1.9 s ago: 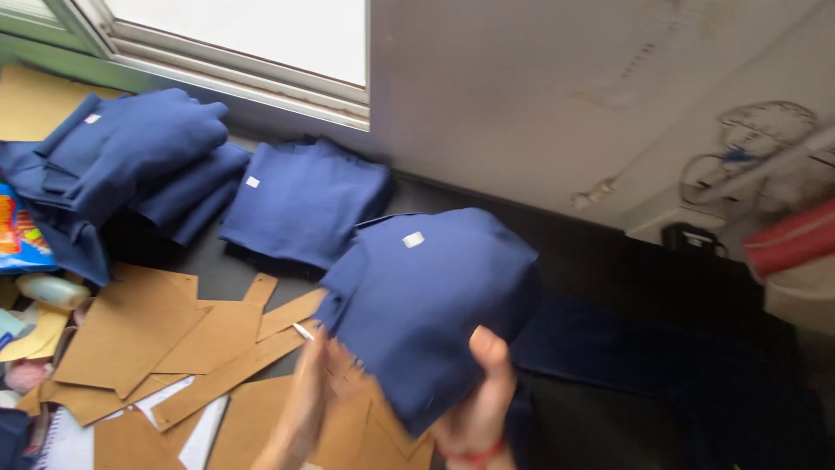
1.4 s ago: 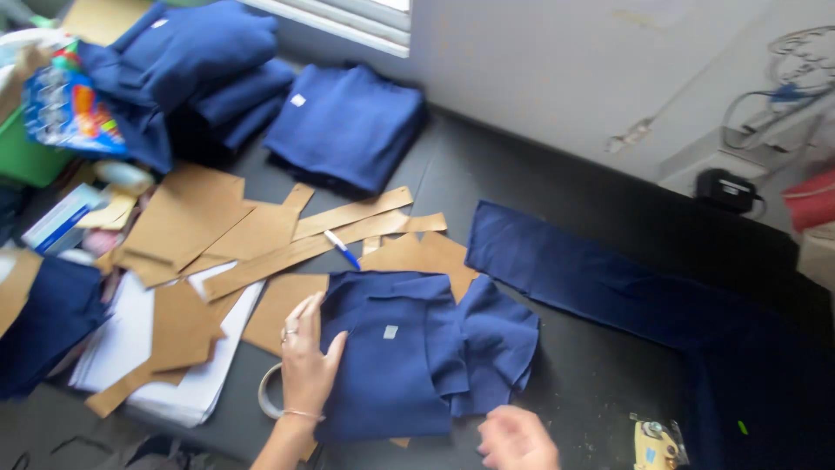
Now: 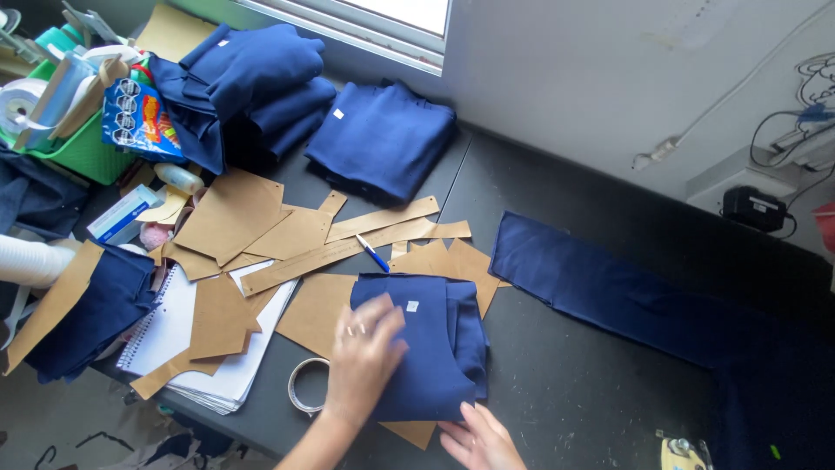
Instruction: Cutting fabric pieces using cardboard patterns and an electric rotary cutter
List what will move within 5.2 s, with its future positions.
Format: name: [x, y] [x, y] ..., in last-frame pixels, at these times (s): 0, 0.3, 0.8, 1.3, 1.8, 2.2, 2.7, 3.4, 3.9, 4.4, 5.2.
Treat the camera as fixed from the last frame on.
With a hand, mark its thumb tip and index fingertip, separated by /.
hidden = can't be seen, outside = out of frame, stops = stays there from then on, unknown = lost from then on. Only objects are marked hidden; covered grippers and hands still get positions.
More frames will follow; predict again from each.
bundle of cut navy fabric pieces with sticker: [417, 347] [409, 312] [275, 93] [371, 143] stops
large L-shaped navy fabric: [718, 333] [718, 333] [718, 333] [718, 333] [718, 333] [718, 333] [758, 356] [739, 359] [744, 370] [749, 363] [748, 342]
green electric rotary cutter: [681, 456] [687, 465] outside outside outside [570, 461] hidden hidden hidden hidden hidden
small green chalk: [775, 452] [775, 452] [775, 452] [775, 452] [775, 452] [774, 454] [783, 469] hidden hidden hidden hidden
left hand: [407, 345]/[398, 326] [372, 351]/[371, 307] [305, 81]/[281, 47] [483, 278]/[493, 243] [494, 363]/[529, 325] [483, 312]/[503, 287] [531, 218]/[516, 216] [519, 216]/[511, 215] [516, 221]/[507, 219] [517, 217]/[510, 217] [523, 214]/[517, 214]
right hand: [466, 400]/[459, 398] [457, 372]/[448, 353] unknown

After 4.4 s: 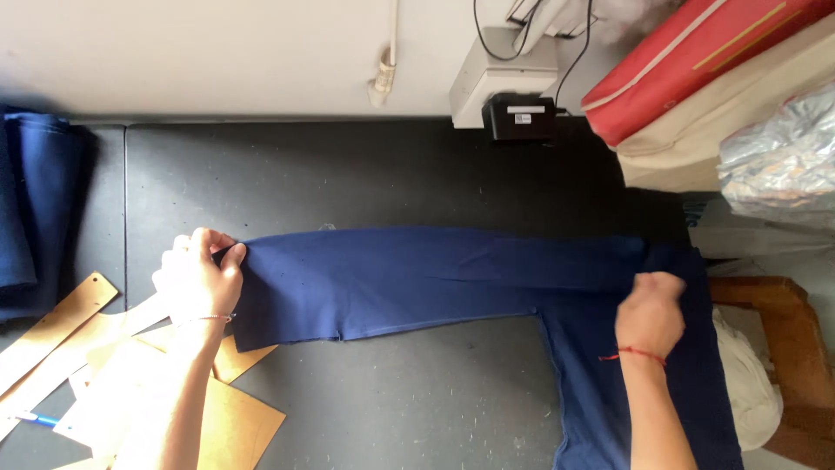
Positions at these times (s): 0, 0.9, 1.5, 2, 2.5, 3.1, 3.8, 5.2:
large L-shaped navy fabric: [568, 290] [556, 273] [563, 278] [552, 271] [537, 265] outside stops
cardboard pocket pattern with slit: [202, 418] [202, 418] [202, 418] [202, 418] [202, 418] [202, 418] [165, 440] [90, 431]
left hand: [236, 248]/[228, 250] [239, 243]/[228, 248] [244, 248]/[232, 248] [242, 247]/[231, 247] [331, 262]/[313, 223] [317, 271]/[304, 230] outside outside
right hand: [644, 277]/[654, 283] [586, 213]/[590, 214] [559, 225]/[565, 222] [473, 243]/[479, 244] [454, 237]/[452, 224] [503, 232]/[508, 209] [275, 424]/[259, 411] outside

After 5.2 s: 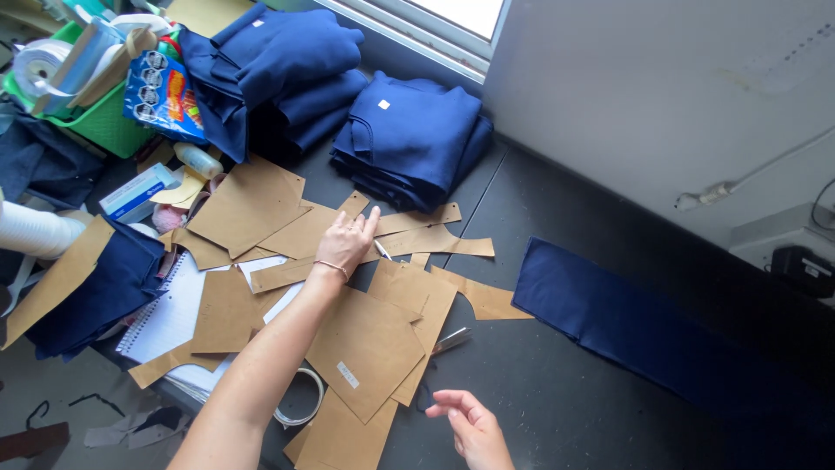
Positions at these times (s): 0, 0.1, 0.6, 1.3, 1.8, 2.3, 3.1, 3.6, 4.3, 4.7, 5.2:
green electric rotary cutter: hidden hidden hidden hidden outside outside hidden hidden outside [444, 438] [469, 455]
small green chalk: hidden hidden hidden [491, 435] [614, 453] outside hidden hidden hidden hidden hidden
long cardboard strip pattern with hooked end: [385, 226] [373, 234] [364, 229] [458, 287] [517, 353] [628, 366] [674, 317] [680, 325] stops
left hand: [361, 226]/[376, 209] [364, 228]/[374, 204] [367, 214]/[366, 204] [503, 314]/[504, 301] [508, 339]/[490, 320] [545, 317]/[533, 320] [558, 254]/[550, 247] [535, 320]/[539, 305] outside [491, 463]/[495, 460] [538, 345]/[508, 294]

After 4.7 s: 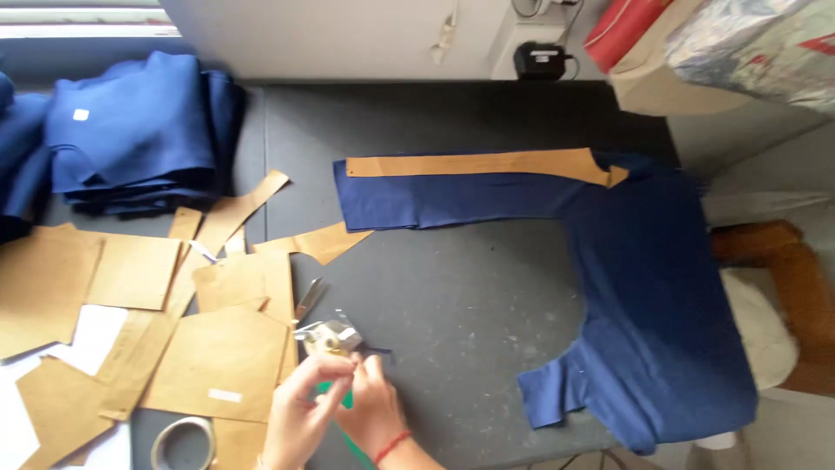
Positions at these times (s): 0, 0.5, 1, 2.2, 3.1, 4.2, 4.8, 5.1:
large L-shaped navy fabric: [607, 222] [607, 222] [607, 222] [607, 222] [655, 283] [650, 283] [661, 285] [654, 287]
curved flared cardboard pattern: [320, 243] [311, 233] [252, 231] stops
left hand: [346, 378]/[351, 374] [376, 251]/[324, 224] [354, 231]/[334, 216] unknown
right hand: [325, 393]/[344, 364] [590, 360]/[588, 347] [643, 392]/[666, 347] [710, 390]/[708, 390] [740, 321]/[741, 322] [722, 302]/[720, 303] [703, 280]/[716, 283] [704, 277]/[717, 281]

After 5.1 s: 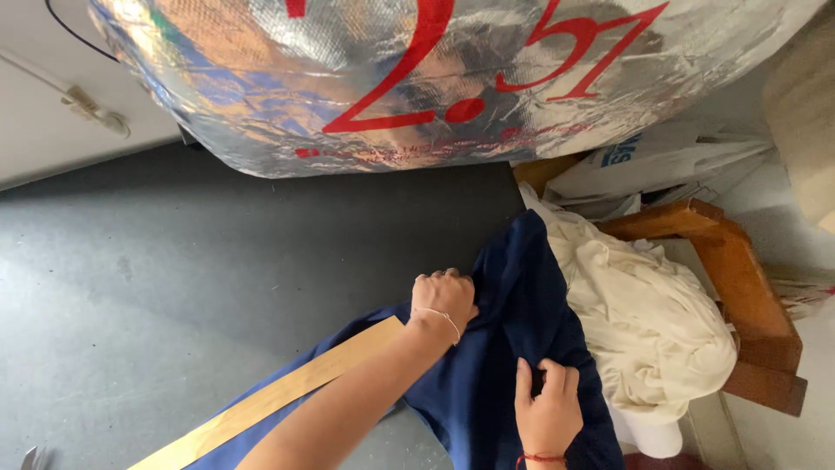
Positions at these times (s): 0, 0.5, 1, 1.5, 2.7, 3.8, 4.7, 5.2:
large L-shaped navy fabric: [470, 379] [463, 367] [433, 374] [434, 369] [413, 376] [438, 363] [447, 344] [447, 344]
left hand: [473, 310]/[460, 298] [434, 229]/[433, 231] [430, 243]/[437, 238] outside outside outside outside outside
right hand: [523, 365]/[540, 368] [566, 369]/[579, 368] [462, 346]/[463, 340] [384, 288]/[384, 274] [395, 280]/[399, 281] [391, 296]/[398, 289] [387, 327]/[401, 325] [382, 318]/[379, 301]

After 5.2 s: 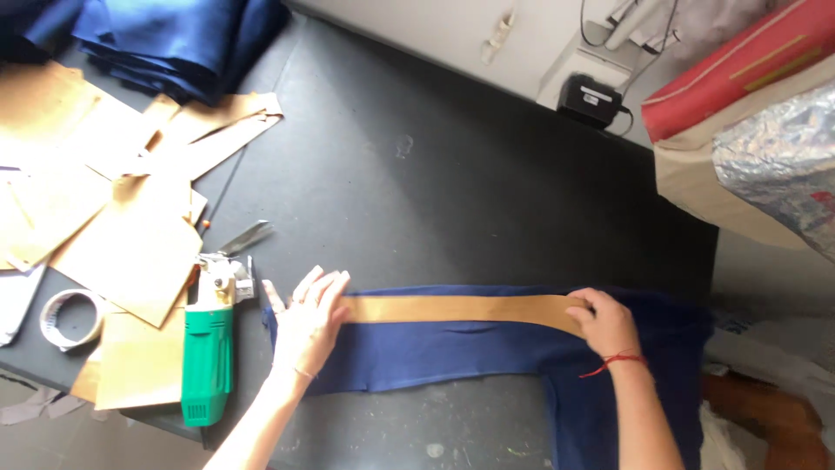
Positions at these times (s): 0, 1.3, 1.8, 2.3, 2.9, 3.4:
large L-shaped navy fabric: [561, 359] [561, 359] [561, 359] [561, 359] [561, 359] [596, 381]
long cardboard strip pattern with hooked end: [444, 308] [455, 300] [431, 303] [445, 302] [462, 295] [462, 295]
left hand: [343, 309]/[348, 278] [332, 315]/[359, 295] [488, 330]/[510, 301] [542, 345]/[553, 297] [597, 324]/[618, 308] [616, 350]/[625, 310]
right hand: [568, 309]/[570, 295] [575, 295]/[580, 291] [578, 293]/[585, 287] [625, 319]/[630, 317] [649, 379]/[667, 398] [662, 418]/[669, 430]

